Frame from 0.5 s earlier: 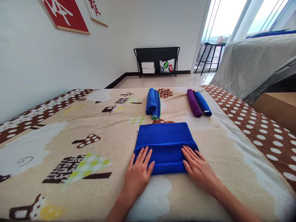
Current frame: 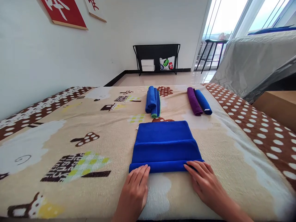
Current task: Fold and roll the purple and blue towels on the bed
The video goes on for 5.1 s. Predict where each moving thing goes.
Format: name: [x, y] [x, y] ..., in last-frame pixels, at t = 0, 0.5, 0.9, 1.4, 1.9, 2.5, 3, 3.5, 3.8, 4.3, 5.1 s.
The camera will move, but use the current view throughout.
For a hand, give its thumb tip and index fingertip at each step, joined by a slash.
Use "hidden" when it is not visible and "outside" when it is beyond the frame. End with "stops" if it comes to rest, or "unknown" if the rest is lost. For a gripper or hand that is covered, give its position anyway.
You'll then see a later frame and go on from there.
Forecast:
royal blue towel: [166, 147] [165, 150] [166, 155] [165, 155] [165, 154] [165, 152] [165, 156] [164, 154] stops
left hand: [142, 181]/[152, 168] [142, 173]/[149, 173] [158, 178]/[165, 165] [155, 176]/[158, 161] [137, 172]/[138, 158] [142, 176]/[150, 166] [149, 176]/[157, 165] [141, 171]/[140, 158] [160, 169]/[163, 156] [161, 166]/[161, 154] [138, 175]/[146, 162]
right hand: [196, 178]/[184, 168] [193, 169]/[189, 172] [175, 178]/[166, 167] [181, 170]/[175, 158] [197, 164]/[195, 151] [193, 167]/[185, 164] [184, 170]/[176, 166] [192, 167]/[192, 153] [169, 168]/[167, 155] [169, 165]/[167, 153] [195, 166]/[187, 161]

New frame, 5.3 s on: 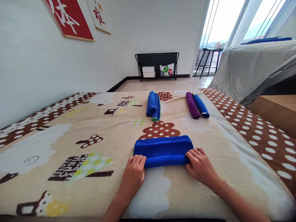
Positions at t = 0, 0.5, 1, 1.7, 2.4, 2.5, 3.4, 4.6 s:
royal blue towel: [164, 152] [163, 159] [163, 157] [163, 157] [162, 151] [162, 149] [161, 148] [180, 168]
left hand: [139, 168]/[146, 163] [155, 169]/[157, 158] [159, 160]/[157, 149] [136, 173]/[144, 162] [153, 159]/[158, 146] [147, 161]/[152, 148] [154, 155]/[157, 142] [180, 199]/[178, 184]
right hand: [192, 162]/[189, 163] [176, 165]/[175, 153] [170, 159]/[170, 148] [196, 165]/[187, 156] [178, 157]/[167, 145] [184, 156]/[174, 144] [174, 151]/[169, 141] [175, 171]/[171, 145]

